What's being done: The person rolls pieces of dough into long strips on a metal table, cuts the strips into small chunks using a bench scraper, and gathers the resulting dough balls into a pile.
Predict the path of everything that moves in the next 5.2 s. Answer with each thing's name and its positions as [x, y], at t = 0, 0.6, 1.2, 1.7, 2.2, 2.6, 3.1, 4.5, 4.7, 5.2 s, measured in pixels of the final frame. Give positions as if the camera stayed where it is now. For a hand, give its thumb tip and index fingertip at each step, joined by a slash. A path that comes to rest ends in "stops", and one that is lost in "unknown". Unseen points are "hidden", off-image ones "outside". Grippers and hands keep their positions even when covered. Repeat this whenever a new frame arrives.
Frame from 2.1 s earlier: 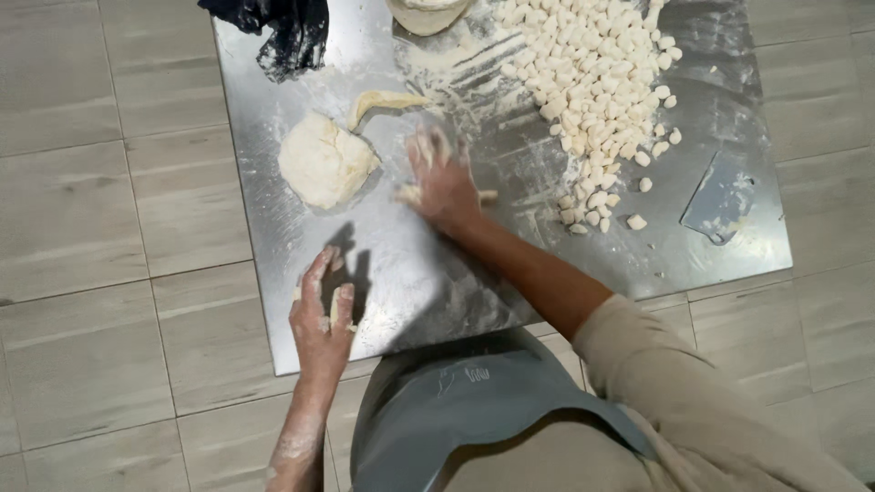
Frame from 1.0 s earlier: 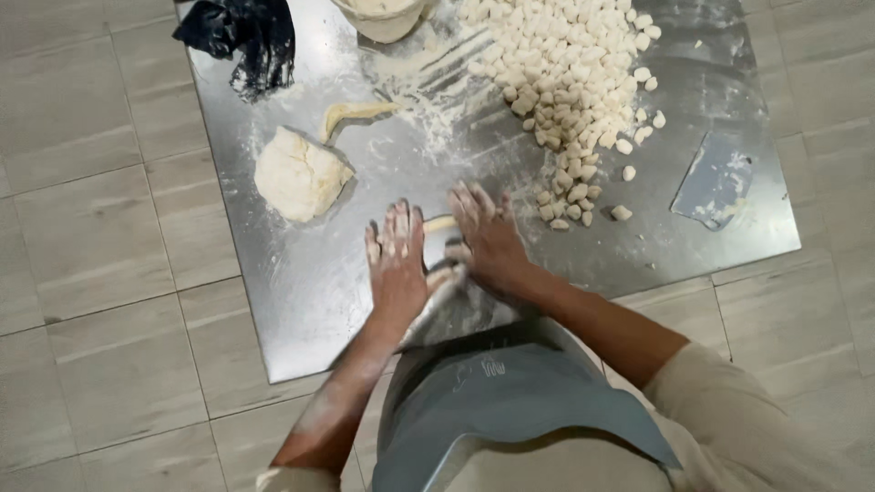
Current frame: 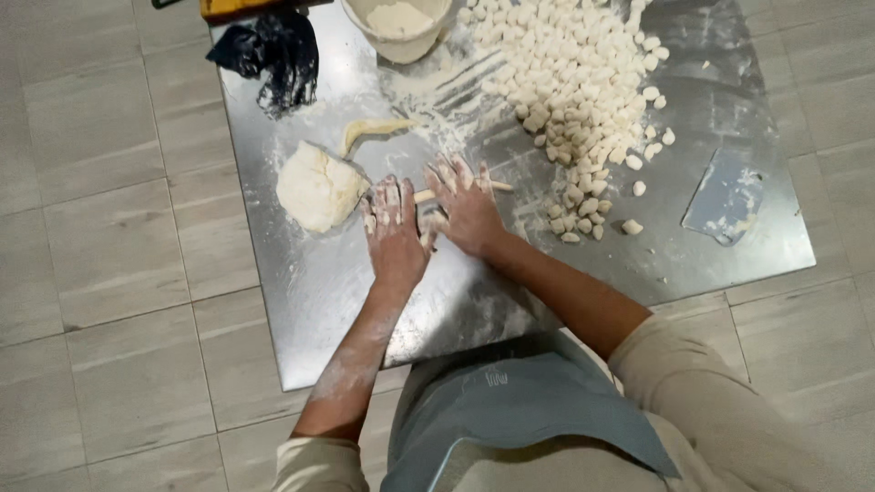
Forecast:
pale dough strip: [435, 195] [457, 219] [442, 220] [442, 249] [416, 229] [423, 240] [422, 246] [436, 231] [436, 231] [418, 238]
left hand: [445, 232]/[409, 187] [465, 271]/[443, 224] [453, 264]/[415, 214] [404, 276]/[402, 252] [419, 264]/[386, 228] [435, 308]/[394, 267] [428, 326]/[386, 281] outside/[437, 30] [484, 22]/[455, 16] [386, 287]/[377, 247]
right hand: [425, 230]/[426, 179] [434, 270]/[448, 213] [445, 251]/[441, 197] [490, 239]/[481, 225] [391, 296]/[382, 227] [427, 310]/[415, 255] [454, 306]/[435, 246] [695, 201]/[755, 187] [689, 199]/[758, 175] [692, 199]/[762, 174]

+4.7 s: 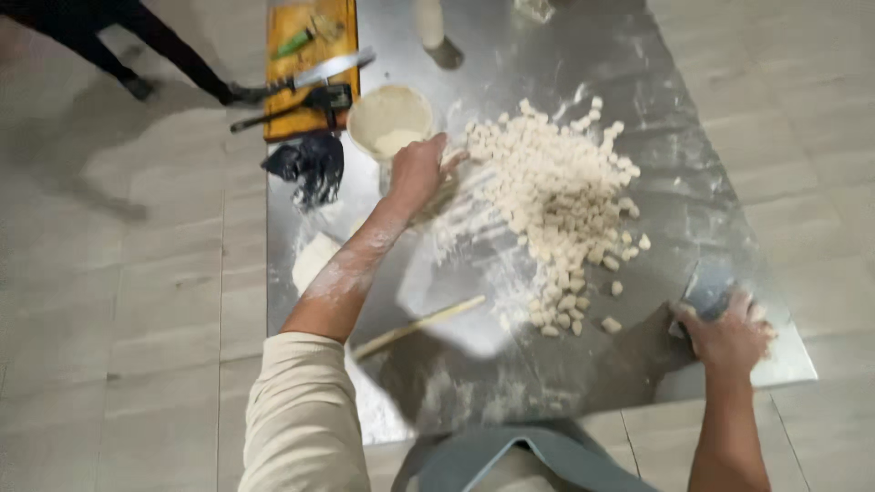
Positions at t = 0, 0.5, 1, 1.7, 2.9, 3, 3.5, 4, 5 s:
pale dough strip: [417, 324] [411, 328] [424, 328] [403, 331] [371, 346] [367, 345] [355, 351] [349, 357] hidden
blue-gray bench scraper: [711, 299] [702, 295] [662, 296] [472, 317] [417, 331] [413, 333] [385, 349] [372, 352] [669, 350]
left hand: [472, 159]/[452, 152] [382, 371]/[378, 332] [519, 344]/[521, 301] [471, 325]/[462, 317] [373, 367]/[361, 356] [373, 367]/[361, 357] [372, 367]/[361, 356] [377, 367]/[364, 360] [501, 274]/[479, 253]
right hand: [675, 310]/[746, 291] [683, 310]/[751, 291] [674, 299]/[694, 306] [495, 340]/[498, 301] [441, 350]/[447, 326] [433, 353]/[442, 337] [408, 362]/[415, 349] [401, 361]/[404, 349] [690, 356]/[710, 367]

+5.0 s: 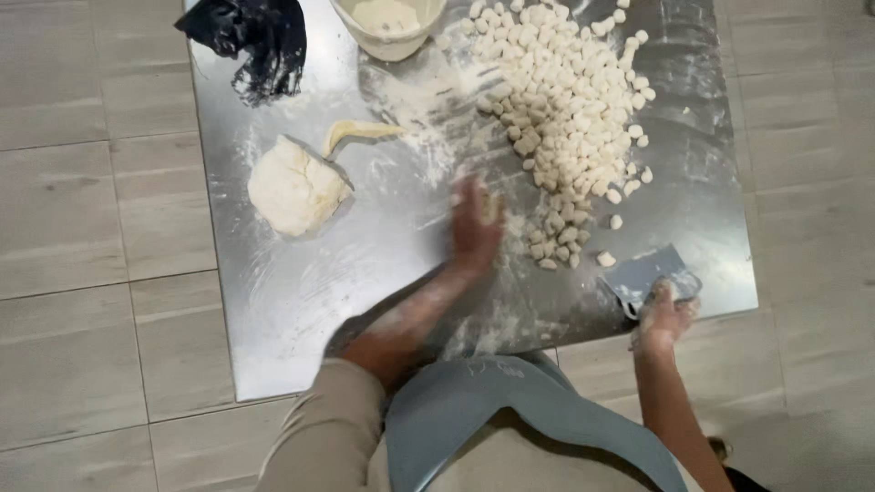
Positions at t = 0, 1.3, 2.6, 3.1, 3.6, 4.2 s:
pale dough strip: [358, 130] [414, 255] [430, 260] [420, 263] [422, 256] [426, 265]
blue-gray bench scraper: [649, 280] [496, 219] [657, 237] stops
left hand: [508, 198]/[481, 172] [428, 276]/[410, 250] [451, 313]/[429, 265] [429, 332]/[408, 268] [433, 325]/[395, 270] [452, 326]/[421, 273]
right hand: [669, 287]/[675, 294] [507, 237]/[526, 219] [516, 282]/[534, 238] [441, 321]/[434, 260] [447, 310]/[448, 251] [436, 326]/[428, 265]

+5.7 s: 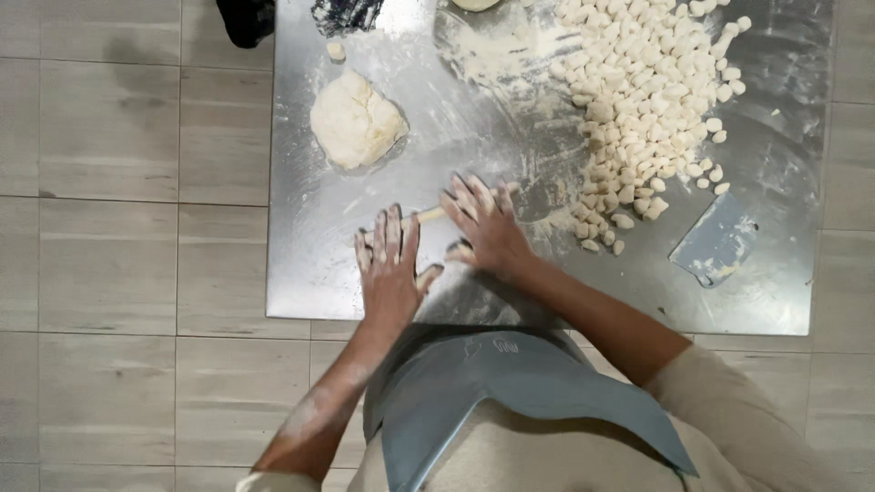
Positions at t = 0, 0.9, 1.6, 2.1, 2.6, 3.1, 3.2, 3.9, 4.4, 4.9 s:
pale dough strip: [431, 215] [444, 223] [453, 216] [453, 214] [438, 220] [453, 206] [442, 212] [407, 227] [399, 232] [385, 242]
blue-gray bench scraper: [715, 242] [715, 242] [715, 231] [578, 213] [523, 186] [509, 188] [493, 211] [462, 219] [447, 222] [420, 244]
left hand: [445, 273]/[417, 222] [460, 271]/[442, 227] [536, 205]/[537, 181] [529, 201]/[525, 193] [511, 203]/[502, 197] [442, 230]/[434, 212] [424, 237]/[415, 217] [390, 254]/[381, 243] [384, 252]/[382, 237] [379, 248]/[381, 238]
right hand: [443, 263]/[439, 202] [612, 206]/[664, 174] [675, 230]/[761, 233] [579, 222]/[612, 193] [536, 212]/[547, 182] [521, 215]/[531, 182] [515, 222]/[523, 192] [478, 239]/[492, 214] [453, 252]/[467, 218] [436, 247]/[449, 225]

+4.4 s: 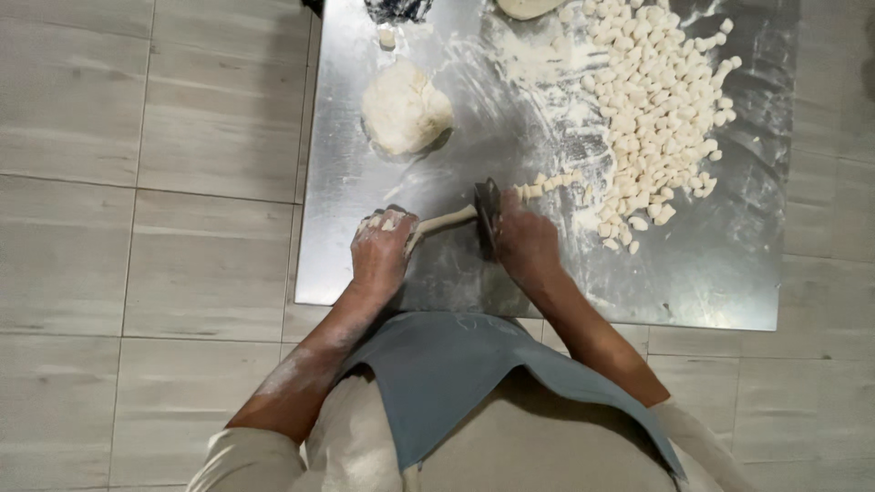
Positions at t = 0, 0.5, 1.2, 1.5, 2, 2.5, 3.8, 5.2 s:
pale dough strip: [433, 224] [421, 233] [408, 230] hidden hidden hidden hidden hidden
blue-gray bench scraper: [487, 216] [458, 237] [426, 230] [557, 215] [681, 228] [772, 150] [745, 52] [724, 118]
pile of small dough chunks: [655, 112] [655, 112] [655, 112] [655, 112] [664, 116] [697, 92] [644, 108] [658, 107]
left hand: [416, 244]/[417, 228] [414, 238]/[418, 229] [410, 236]/[414, 231] [436, 228]/[423, 213] [659, 118]/[610, 102] [632, 92]/[599, 80] [576, 29]/[579, 43] [602, 76]/[614, 109]
right hand: [489, 245]/[501, 214] [472, 240]/[482, 220] [434, 250]/[448, 240] [561, 230]/[589, 216] [686, 222]/[704, 235] [766, 155]/[778, 155] [740, 49]/[749, 44] [693, 144]/[696, 131]

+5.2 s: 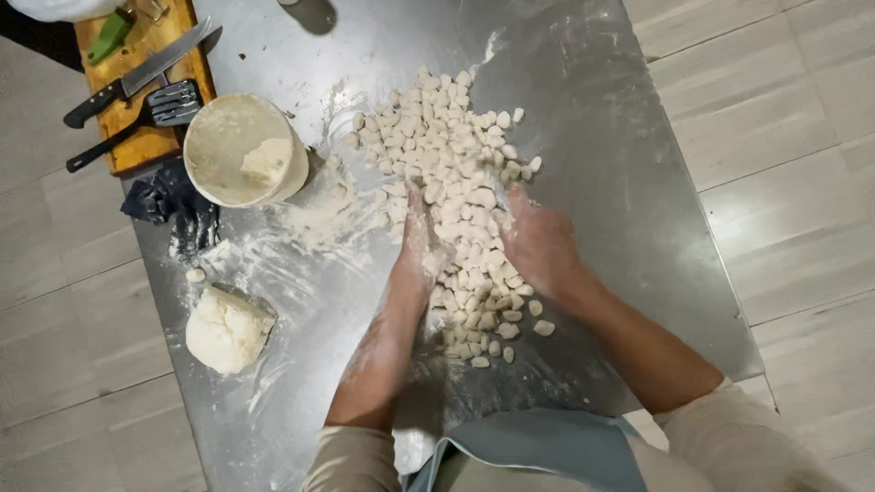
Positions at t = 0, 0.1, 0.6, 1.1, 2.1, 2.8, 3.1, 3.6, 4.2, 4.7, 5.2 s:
blue-gray bench scraper: [502, 205] [488, 196] [621, 231] [530, 239] [539, 263] [468, 76] [460, 129] [559, 174] [280, 330] [382, 332] [234, 312]
pile of small dough chunks: [453, 205] [454, 213] [460, 213] [456, 207] [449, 191] [460, 190] [478, 212] [469, 234] stops
left hand: [397, 192]/[442, 200] [404, 186]/[439, 200] [361, 240]/[406, 221] [407, 269]/[439, 256] [427, 306]/[446, 283] [361, 136]/[348, 115] [396, 143]/[417, 119] [382, 234]/[348, 197] [219, 297]/[185, 291] [298, 269]/[264, 234] [298, 355]/[226, 304]
right hand: [498, 234]/[508, 207] [497, 237]/[503, 211] [640, 232]/[654, 219] [520, 258]/[542, 229] [558, 275]/[564, 245] [444, 64]/[442, 44] [474, 140]/[455, 123] [571, 181]/[575, 156] [290, 338]/[300, 301] [388, 342]/[406, 310] [261, 332]/[252, 304]

